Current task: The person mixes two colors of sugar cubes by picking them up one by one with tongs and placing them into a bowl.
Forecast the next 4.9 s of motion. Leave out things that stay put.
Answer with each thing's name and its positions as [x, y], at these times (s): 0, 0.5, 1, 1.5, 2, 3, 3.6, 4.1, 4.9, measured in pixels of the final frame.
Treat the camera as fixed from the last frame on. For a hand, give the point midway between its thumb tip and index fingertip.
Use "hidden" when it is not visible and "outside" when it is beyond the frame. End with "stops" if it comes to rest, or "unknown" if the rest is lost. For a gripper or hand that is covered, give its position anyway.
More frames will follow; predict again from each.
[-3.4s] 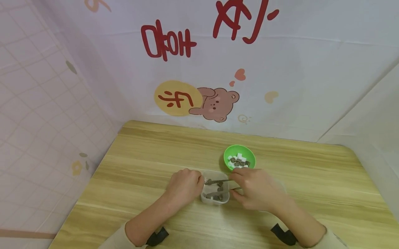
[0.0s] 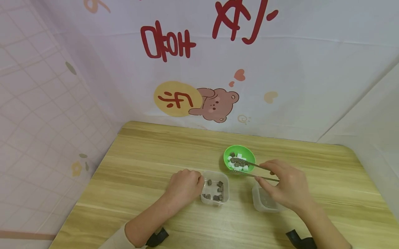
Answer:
metal tongs: [252, 170] [240, 177] [227, 185] [220, 189] [216, 192] [241, 172] [259, 158] [260, 158] [242, 174]
brown sugar cube: [208, 196] [208, 196] [208, 196] [208, 196] [208, 196] [222, 173] [236, 166] [236, 166] hidden
right hand: [260, 174] [247, 179] [235, 186] [233, 192] [232, 193] [249, 175] [268, 162] [269, 162] [249, 177]

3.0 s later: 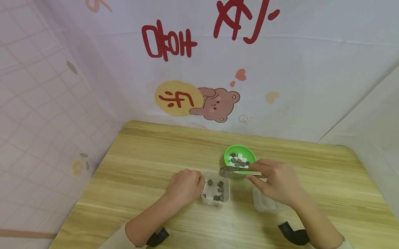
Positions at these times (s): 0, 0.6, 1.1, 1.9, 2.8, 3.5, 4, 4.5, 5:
metal tongs: [242, 172] [260, 158] [261, 158] [242, 174] [220, 189] [216, 191] [225, 187] [238, 178] [258, 158]
brown sugar cube: [223, 173] [237, 166] [237, 166] hidden hidden hidden hidden hidden hidden
brown sugar cube: [204, 196] [204, 196] [204, 196] [204, 196] [204, 196] [205, 194] [208, 189] [218, 178] [238, 151]
right hand: [250, 175] [268, 162] [270, 162] [250, 177] [230, 191] [228, 193] [234, 190] [247, 180] [268, 163]

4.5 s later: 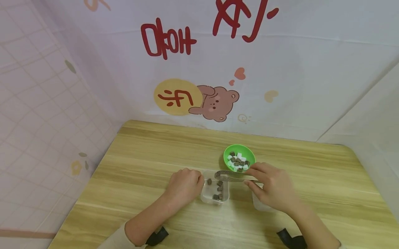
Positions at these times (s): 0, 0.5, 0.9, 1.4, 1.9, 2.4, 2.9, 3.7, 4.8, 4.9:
metal tongs: [237, 176] [257, 156] [264, 154] [262, 157] [254, 165] [239, 177] [224, 183] [218, 183] [241, 168] [245, 164]
brown sugar cube: [217, 176] [237, 149] stops
brown sugar cube: [209, 182] [209, 182] [209, 182] [209, 182] [209, 182] [209, 182] [209, 182] [209, 182] [221, 164] [226, 157]
right hand: [246, 178] [267, 161] [273, 159] [270, 163] [262, 170] [246, 179] [233, 187] [235, 188] [248, 171] [253, 167]

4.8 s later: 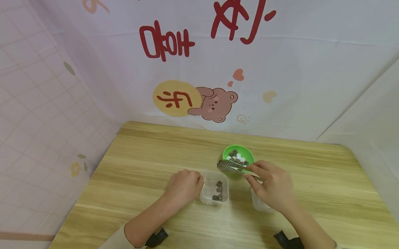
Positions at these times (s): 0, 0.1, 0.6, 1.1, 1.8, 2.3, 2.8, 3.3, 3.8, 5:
metal tongs: [239, 169] [244, 165] [259, 155] [257, 158] [242, 166] [231, 177] [220, 185] [217, 188] [225, 179] [260, 154]
brown sugar cube: [220, 165] [224, 158] [237, 155] hidden hidden hidden hidden hidden hidden hidden
brown sugar cube: [219, 190] [219, 190] [219, 190] [219, 190] [219, 190] [219, 190] [217, 187] [216, 185] [214, 182] [242, 150]
right hand: [246, 172] [251, 168] [266, 160] [265, 160] [251, 167] [244, 179] [239, 183] [235, 185] [241, 180] [269, 157]

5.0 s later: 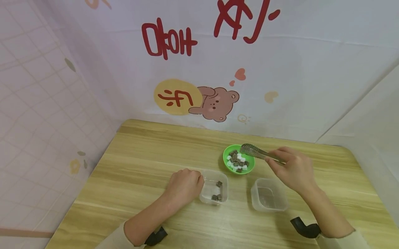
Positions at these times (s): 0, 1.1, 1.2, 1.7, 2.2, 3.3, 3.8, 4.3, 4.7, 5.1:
metal tongs: [261, 154] [254, 161] [251, 163] [243, 168] [232, 173] [216, 188] [217, 189] [221, 179] [227, 175] [244, 166]
brown sugar cube: [219, 184] [219, 184] [219, 184] [219, 184] [219, 184] hidden hidden [214, 182] [212, 178] [225, 165]
right hand: [270, 157] [261, 165] [260, 166] [251, 171] [244, 172] [231, 179] [230, 180] [237, 177] [238, 176] [252, 169]

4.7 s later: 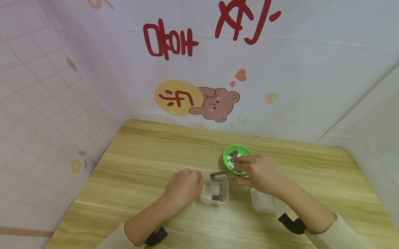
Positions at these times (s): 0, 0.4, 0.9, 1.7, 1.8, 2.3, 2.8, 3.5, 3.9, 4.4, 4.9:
metal tongs: [228, 175] [244, 166] [261, 159] [260, 164] [258, 165] [243, 170] [228, 174] [220, 187] stops
brown sugar cube: [213, 178] [225, 165] [242, 157] hidden hidden hidden hidden hidden hidden hidden hidden
right hand: [238, 176] [252, 169] [270, 164] [271, 170] [269, 170] [252, 172] [239, 175] [234, 181] [229, 183] [227, 181] [231, 182]

